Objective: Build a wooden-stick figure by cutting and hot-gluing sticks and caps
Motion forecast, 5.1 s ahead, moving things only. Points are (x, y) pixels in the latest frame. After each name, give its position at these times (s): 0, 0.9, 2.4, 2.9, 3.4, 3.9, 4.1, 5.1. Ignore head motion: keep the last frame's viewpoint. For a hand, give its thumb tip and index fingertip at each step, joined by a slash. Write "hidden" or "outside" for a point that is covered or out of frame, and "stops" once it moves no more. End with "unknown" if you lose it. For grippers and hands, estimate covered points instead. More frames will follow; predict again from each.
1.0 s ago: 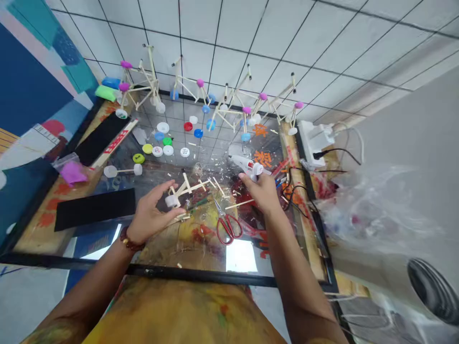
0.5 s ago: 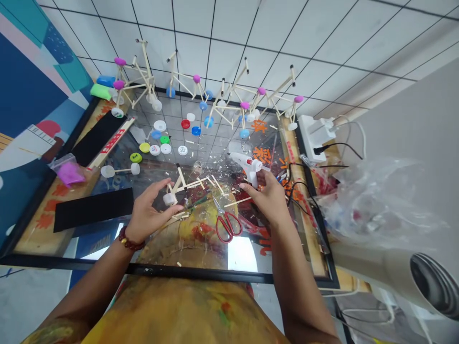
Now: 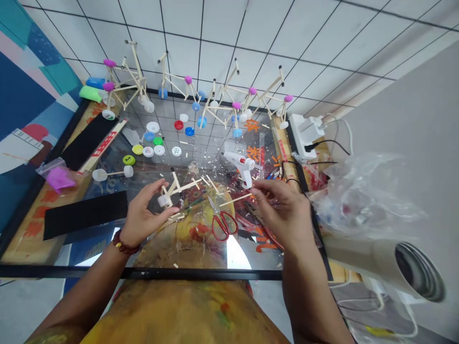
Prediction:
short wooden stick piece: (212, 184) (211, 180) (199, 178) (199, 178) (202, 180) stops
right hand: (252, 189)/(249, 183) (212, 189)/(211, 186) (199, 182)/(197, 183) (199, 183)/(198, 183) (206, 180)/(205, 179) (203, 193)/(206, 193) (204, 193)/(206, 195) (205, 193)/(199, 186)

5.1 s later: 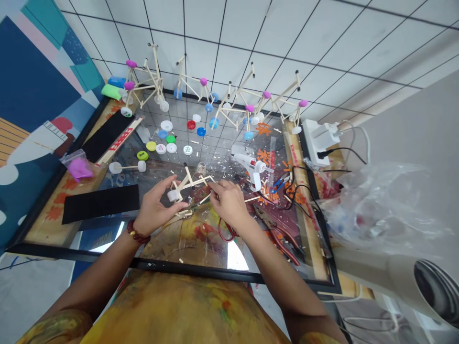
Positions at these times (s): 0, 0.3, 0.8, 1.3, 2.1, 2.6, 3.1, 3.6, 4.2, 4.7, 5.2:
wooden stick frame with white cap: (189, 184) (188, 184) (190, 184) (191, 184) (190, 186) (188, 186) (178, 177) (175, 174) (188, 175) (194, 178) (187, 178)
left hand: (187, 203)/(177, 176) (187, 203)/(177, 176) (186, 203)/(177, 176) (185, 203)/(176, 176) (186, 205)/(174, 173) (184, 203)/(179, 182) (174, 185)/(178, 181) (165, 173)/(181, 182) (184, 182)/(192, 174) (182, 211)/(183, 184) (167, 235)/(173, 211)
right hand: (214, 193)/(208, 185) (213, 192)/(206, 185) (246, 189)/(239, 183) (247, 193)/(245, 187) (240, 193)/(237, 188) (237, 193)/(233, 189) (236, 194)/(231, 190) (224, 199)/(220, 195) (191, 200)/(193, 186) (204, 193)/(203, 180) (203, 192)/(200, 181)

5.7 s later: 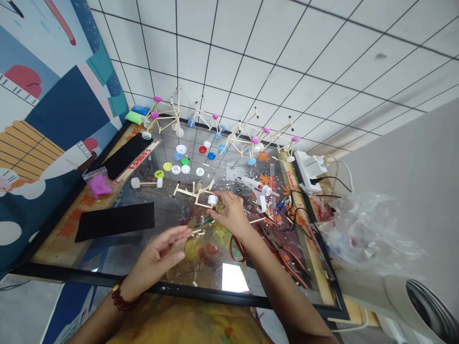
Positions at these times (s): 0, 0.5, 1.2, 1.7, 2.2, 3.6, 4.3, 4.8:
left hand: (184, 253)/(188, 230) (183, 204)/(181, 189) (181, 206)/(177, 191) (179, 205)/(175, 190) (177, 208)/(182, 206) (188, 219)/(194, 213) (209, 258)/(219, 261) (212, 239)/(212, 226)
right hand: (211, 210)/(212, 195) (206, 194)/(217, 177) (208, 185)/(212, 174) (219, 193)/(225, 175) (249, 219)/(248, 223) (259, 226)/(253, 221) (250, 219)/(248, 218) (210, 236)/(216, 224)

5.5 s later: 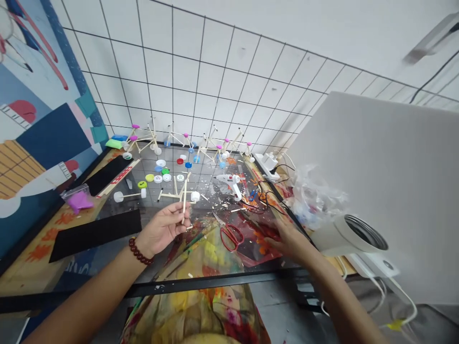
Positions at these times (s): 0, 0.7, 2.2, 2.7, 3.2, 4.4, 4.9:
red-handled pliers: (260, 228) (254, 227) (221, 209) (222, 210) (233, 213) (245, 211) (253, 215)
long wooden stick: (184, 204) (187, 212) (208, 232) (209, 231) (218, 231) (159, 164) (173, 195)
left hand: (187, 216)/(189, 205) (191, 214)/(193, 216) unknown

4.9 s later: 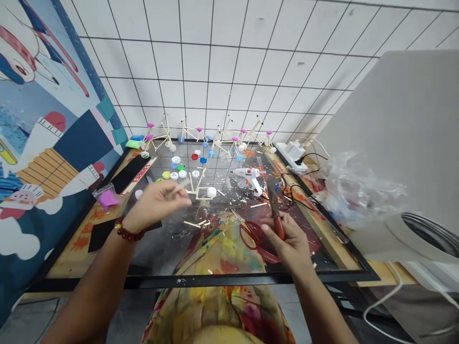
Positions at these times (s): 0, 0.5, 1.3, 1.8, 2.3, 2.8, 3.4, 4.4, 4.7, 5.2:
red-handled pliers: (275, 212) (261, 224) (315, 224) (296, 220) (247, 222) (243, 224) (246, 216) (256, 220) (244, 230) (244, 234)
long wooden stick: (188, 193) (193, 214) (231, 188) (212, 203) (213, 217) (213, 219) (219, 210) (214, 217) stops
left hand: (187, 197)/(183, 199) (203, 224)/(196, 229) (230, 198)/(232, 192) (221, 198)/(223, 196) (224, 211)/(228, 211) (221, 210)/(225, 214) (218, 208)/(218, 205) (224, 210)/(226, 214) (224, 209)/(223, 217) (224, 209)/(223, 216)
right hand: (262, 226)/(259, 222) (251, 233)/(249, 231) (289, 231)/(283, 225) (279, 230)/(273, 221) (245, 240)/(238, 236) (245, 245)/(237, 233) (238, 232)/(237, 230) (251, 237)/(245, 232) (246, 251)/(238, 243) (251, 252)/(240, 242)

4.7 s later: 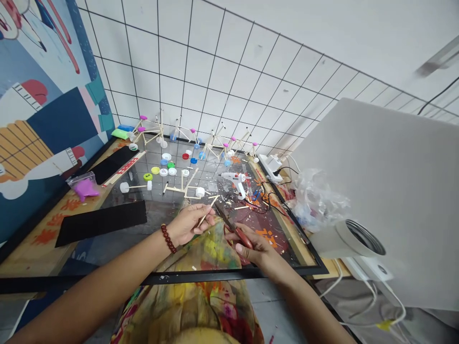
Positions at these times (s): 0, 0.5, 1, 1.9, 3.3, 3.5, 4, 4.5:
red-handled pliers: (232, 227) (232, 230) (231, 233) (228, 229) (228, 222) stops
right hand: (233, 246)/(225, 239) (238, 247)/(226, 238) (232, 248)/(225, 242) (233, 246)/(230, 233) (236, 235)/(229, 228) (238, 231)/(230, 224) (236, 224)/(228, 217) (239, 227)/(232, 220)

